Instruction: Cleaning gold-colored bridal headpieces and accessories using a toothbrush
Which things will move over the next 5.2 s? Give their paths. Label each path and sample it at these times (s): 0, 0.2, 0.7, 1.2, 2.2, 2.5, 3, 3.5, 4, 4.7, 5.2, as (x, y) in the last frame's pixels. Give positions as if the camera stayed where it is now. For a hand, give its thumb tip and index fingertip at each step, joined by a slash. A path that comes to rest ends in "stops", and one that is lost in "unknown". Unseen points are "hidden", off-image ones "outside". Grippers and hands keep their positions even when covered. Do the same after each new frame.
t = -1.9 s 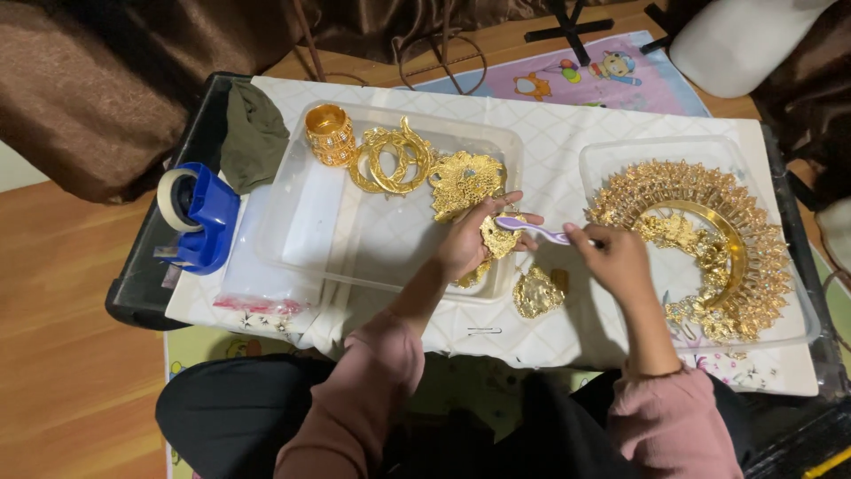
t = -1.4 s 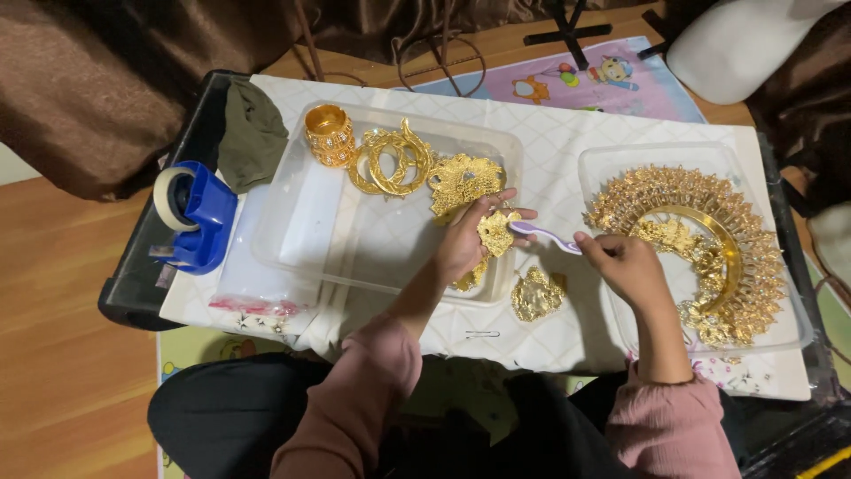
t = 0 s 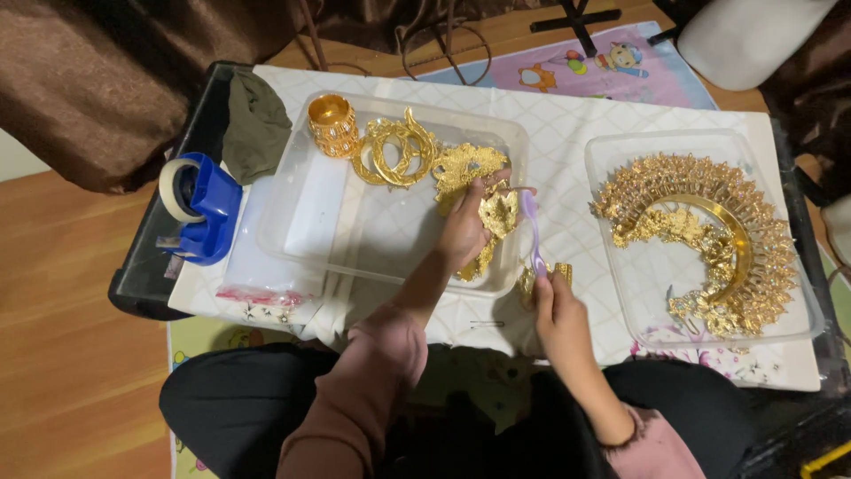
purple and white toothbrush: (536, 247) (522, 250) (542, 263) (543, 263) (534, 260) (546, 267) (563, 251) (553, 258) (569, 251) (530, 279) (514, 257)
left hand: (480, 176)/(496, 171) (472, 175)/(514, 170) (480, 179)/(516, 173) (474, 178)/(513, 173) (475, 177)/(515, 174) (476, 175)/(514, 170) (478, 180)/(516, 174) (476, 181)/(513, 177) (482, 181)/(519, 182) (490, 175)/(529, 194) (485, 157)/(532, 179)
right hand: (536, 282)/(531, 294) (533, 273)/(538, 279) (562, 282)/(565, 283) (561, 285)/(557, 288) (561, 277)/(557, 286) (570, 278)/(565, 285) (581, 264)/(585, 278) (571, 266)/(578, 283) (581, 259)/(585, 279) (544, 296)/(548, 311) (525, 278)/(530, 298)

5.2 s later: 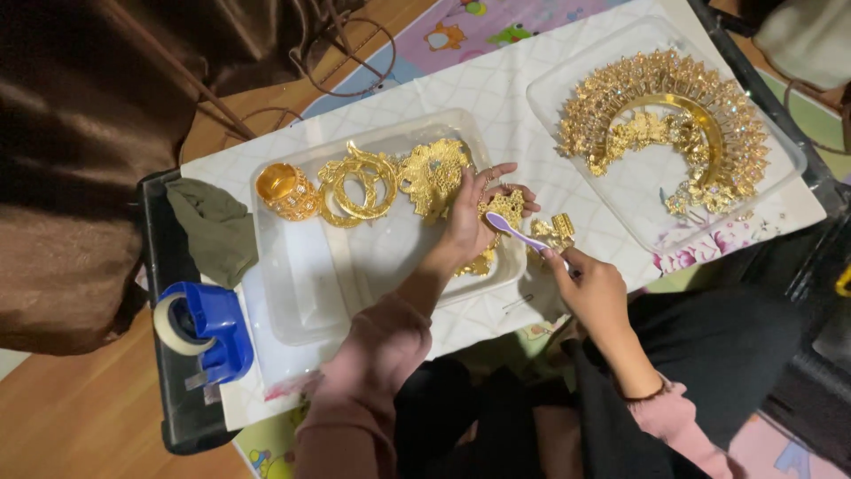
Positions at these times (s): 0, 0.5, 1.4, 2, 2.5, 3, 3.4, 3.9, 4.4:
purple and white toothbrush: (528, 241) (523, 249) (602, 208) (565, 204) (562, 200) (560, 218) (572, 235) (545, 240) (565, 245)
gold tiered filigree pendant: (501, 213) (493, 216) (482, 227) (485, 228) (491, 247) (496, 243) (492, 233) stops
left hand: (463, 166)/(514, 165) (457, 166)/(499, 166) (446, 169)/(490, 168) (445, 171)/(480, 173) (465, 206)/(493, 210) (482, 209)/(511, 201) (469, 196)/(505, 187) (475, 199)/(521, 200) (472, 198)/(500, 202)
right hand: (548, 257)/(559, 271) (545, 258)/(559, 275) (600, 228)/(580, 256) (517, 245)/(556, 257) (513, 232)/(552, 252) (517, 245)/(546, 269) (585, 250)/(572, 279) (564, 254)/(568, 270) (586, 256)/(588, 276)

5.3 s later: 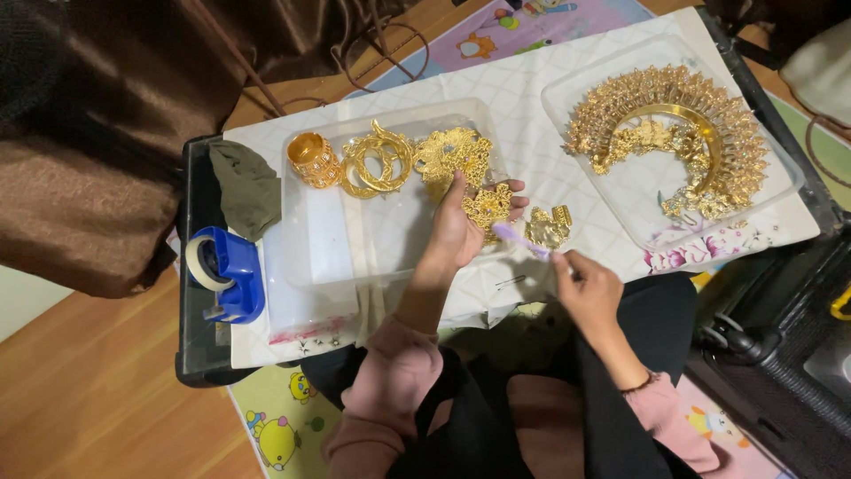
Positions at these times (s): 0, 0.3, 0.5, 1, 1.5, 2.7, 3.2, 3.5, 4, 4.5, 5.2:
purple and white toothbrush: (535, 249) (544, 239) (547, 238) (544, 225) (532, 221) (529, 234) (535, 242) (529, 242) (529, 232) (524, 236) (564, 226)
gold tiered filigree pendant: (484, 201) (484, 209) (486, 211) (485, 210) (484, 211) (484, 209) (486, 202) (483, 203) (486, 205) (494, 207) (497, 214)
left hand: (448, 168)/(505, 177) (449, 173)/(507, 181) (454, 174)/(508, 185) (452, 172)/(504, 179) (449, 174)/(504, 181) (446, 174)/(504, 179) (448, 171)/(506, 178) (443, 174)/(501, 174) (454, 178)/(494, 177) (462, 176)/(509, 177) (462, 178)/(498, 184)
right hand: (554, 255)/(562, 273) (563, 244)/(569, 262) (565, 244)/(572, 260) (560, 236)/(565, 256) (547, 236)/(554, 260) (555, 243)/(563, 264) (557, 251)/(553, 277) (547, 256)/(537, 275) (543, 250)/(534, 280) (548, 247)/(545, 277) (576, 243)/(569, 270)

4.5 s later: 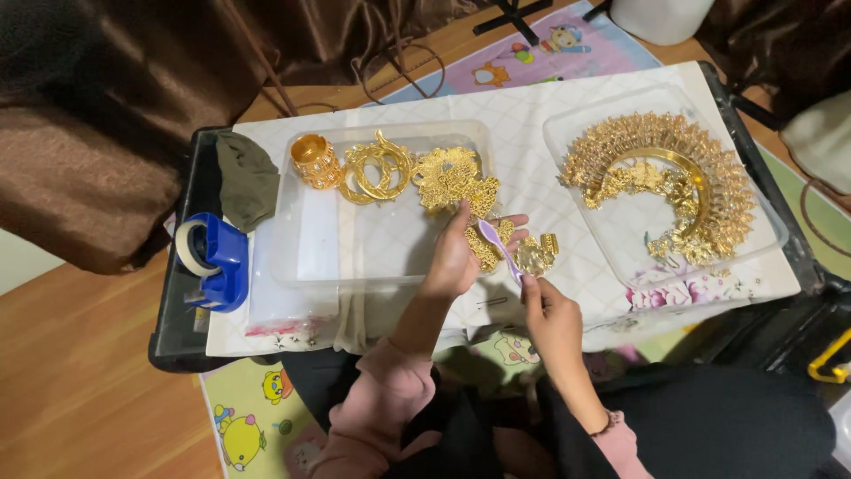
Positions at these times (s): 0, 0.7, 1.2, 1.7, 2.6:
purple and white toothbrush: (509, 261) (550, 255) (545, 255) (522, 292) (500, 268)
right hand: (531, 274)/(527, 303) (559, 273)/(551, 299) (557, 278)/(545, 303) (537, 306)/(529, 334) (526, 285)/(528, 302)

